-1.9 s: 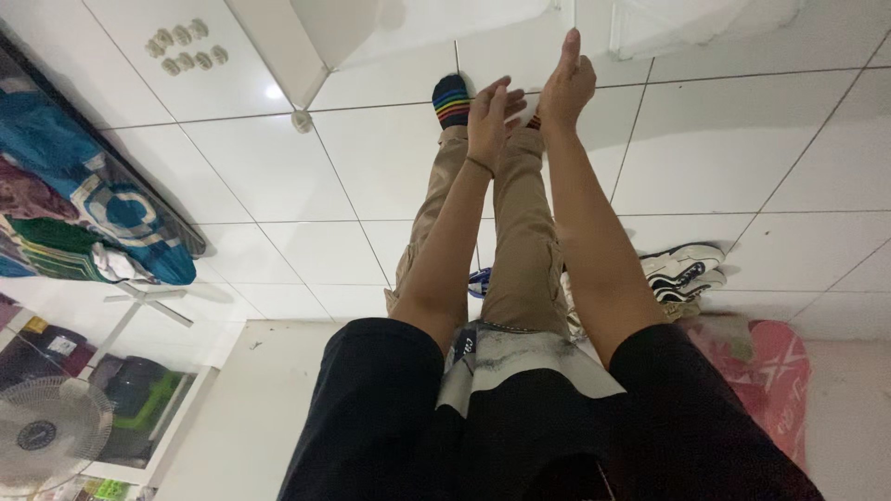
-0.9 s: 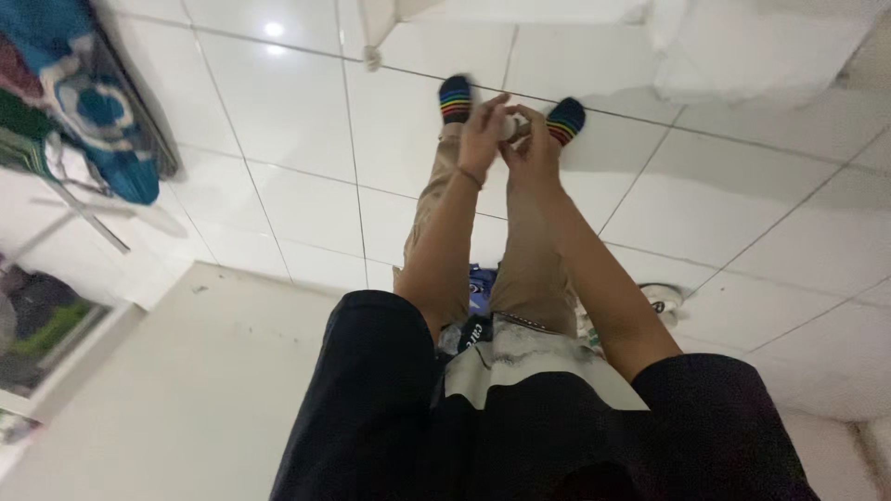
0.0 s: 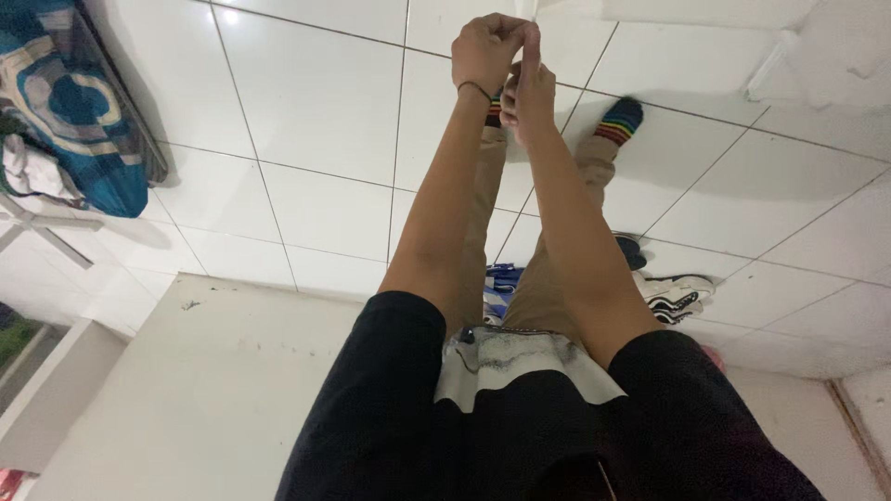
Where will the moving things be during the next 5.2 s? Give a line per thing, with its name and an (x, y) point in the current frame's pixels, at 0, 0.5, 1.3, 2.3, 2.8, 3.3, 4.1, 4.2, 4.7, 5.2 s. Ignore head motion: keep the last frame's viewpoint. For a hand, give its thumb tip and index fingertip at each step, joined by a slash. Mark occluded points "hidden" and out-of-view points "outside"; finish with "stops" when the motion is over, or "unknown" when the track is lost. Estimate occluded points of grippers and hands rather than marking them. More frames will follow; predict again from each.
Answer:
white plastic cube cabinet: (654, 11) outside outside outside outside outside outside outside outside outside
left hand: (530, 27)/(521, 30) (562, 13)/(553, 17) (528, 5)/outside outside outside outside outside outside outside outside
right hand: (535, 37)/(518, 76) (555, 40)/(543, 63) (501, 98)/(505, 87) outside outside outside outside outside unknown

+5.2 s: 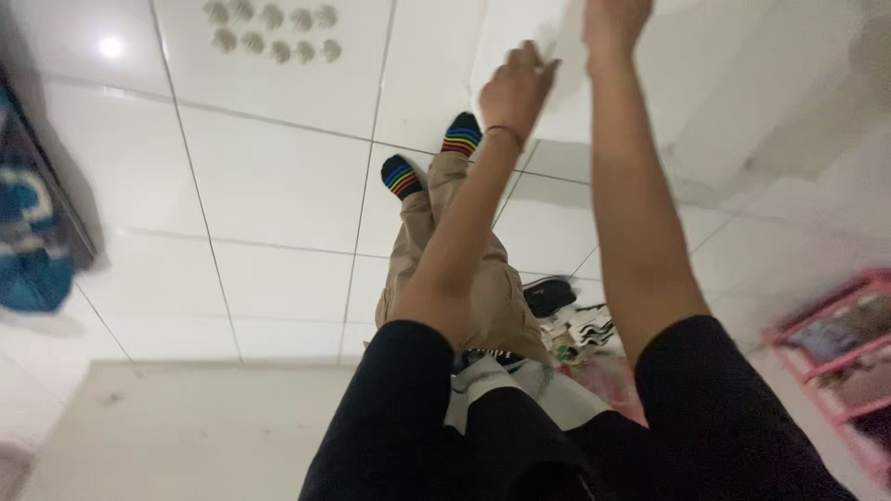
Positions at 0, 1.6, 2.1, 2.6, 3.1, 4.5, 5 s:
white plastic cube cabinet: (571, 70) (500, 32) (489, 35) (407, 25) stops
white plastic panel: hidden (710, 44) (609, 70) (524, 92) (451, 111) (461, 74) (499, 151)
left hand: (554, 62)/(530, 58) (601, 28)/(587, 26) (598, 25)/(586, 31) (432, 111)/(428, 109) (336, 130)/(325, 119) (340, 132)/(325, 117) (319, 175)/(299, 140)

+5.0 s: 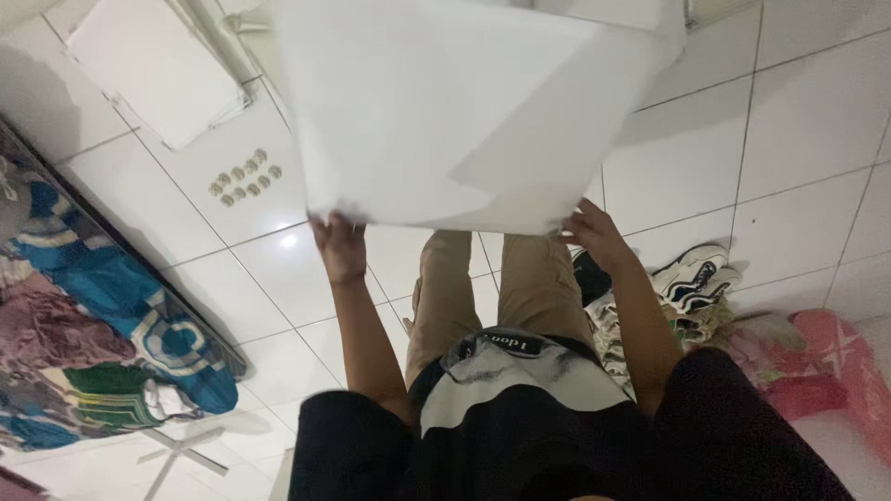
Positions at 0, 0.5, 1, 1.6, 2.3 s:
white plastic cube cabinet: (258, 35) (258, 35) (258, 35) (258, 35) outside
white plastic panel: (466, 118) (666, 58) outside outside outside
left hand: (339, 215)/(317, 195) (526, 80)/(516, 46) (487, 141)/(487, 130) (515, 10)/(501, 5) outside
right hand: (565, 219)/(562, 197) (599, 145)/(609, 130) (590, 56)/(599, 45) outside outside

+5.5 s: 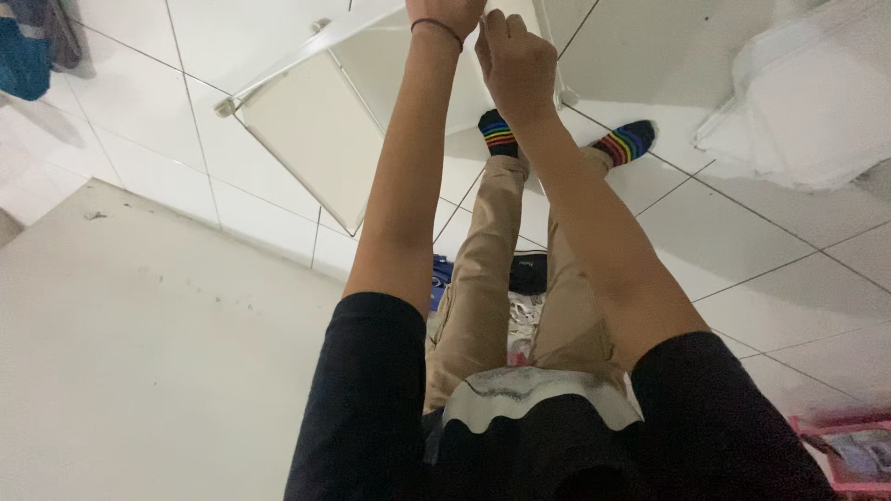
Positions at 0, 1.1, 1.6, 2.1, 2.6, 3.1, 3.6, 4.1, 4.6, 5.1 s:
white plastic cube cabinet: (383, 97) (344, 121) (451, 173) (451, 173) (482, 200) (525, 172) (471, 135) (465, 110) (499, 103) (503, 107)
round white connector: hidden hidden hidden hidden (470, 152) (457, 167) (438, 193) (437, 188) (470, 197) (472, 155)
right hand: (479, 26)/(492, 29) (495, 24)/(511, 16) (534, 142)/(546, 147) (408, 250)/(426, 254) (448, 236)/(456, 254) (507, 270)/(517, 279) (464, 180)/(499, 142) (454, 125)/(468, 123) (568, 98)/(580, 82) (551, 78)/(547, 70)

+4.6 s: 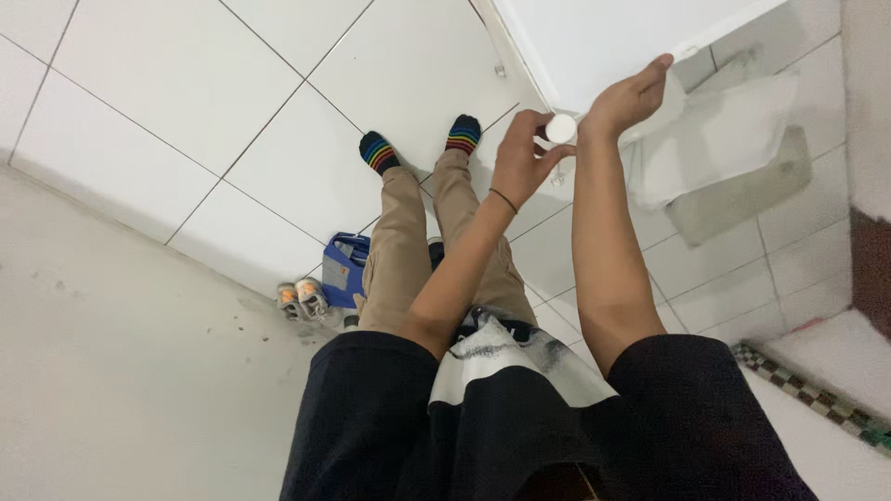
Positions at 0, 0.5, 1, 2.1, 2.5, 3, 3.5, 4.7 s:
white plastic cube cabinet: (613, 42) (593, 52) (590, 46) (572, 54) (570, 74) (570, 96) (558, 92) (562, 100)
round white connector: (561, 129) (545, 93) (551, 92) (484, 125) hidden hidden hidden hidden
left hand: (572, 143)/(548, 117) (570, 93)/(527, 95) (570, 89)/(534, 103) (501, 127)/(472, 137) (440, 170)/(421, 165) (435, 104)/(428, 92) (462, 118)/(450, 83) (488, 35)/(453, 62)
right hand: (665, 60)/(651, 55) (646, 39)/(619, 36) (658, 28)/(612, 51) (560, 58)/(540, 75) (456, 146)/(462, 163) (451, 151)/(456, 153) (455, 170)/(453, 160) (524, 49)/(498, 63)

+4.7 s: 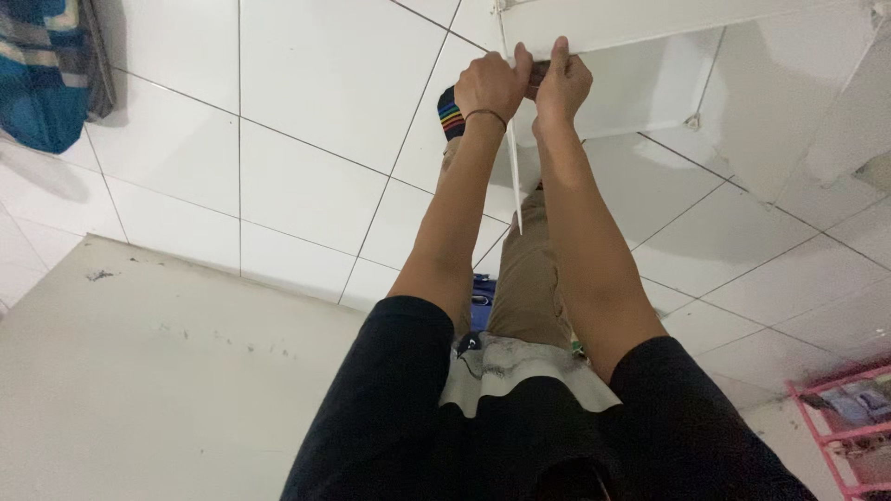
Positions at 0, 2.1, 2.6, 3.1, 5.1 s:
white plastic cube cabinet: (626, 70) (604, 55) (642, 69) (578, 85) hidden
left hand: (524, 44)/(502, 82) (458, 33)/(462, 25) (654, 37)/(666, 8) outside (402, 121)/(404, 111)
right hand: (566, 39)/(545, 63) outside outside/(837, 2) outside unknown

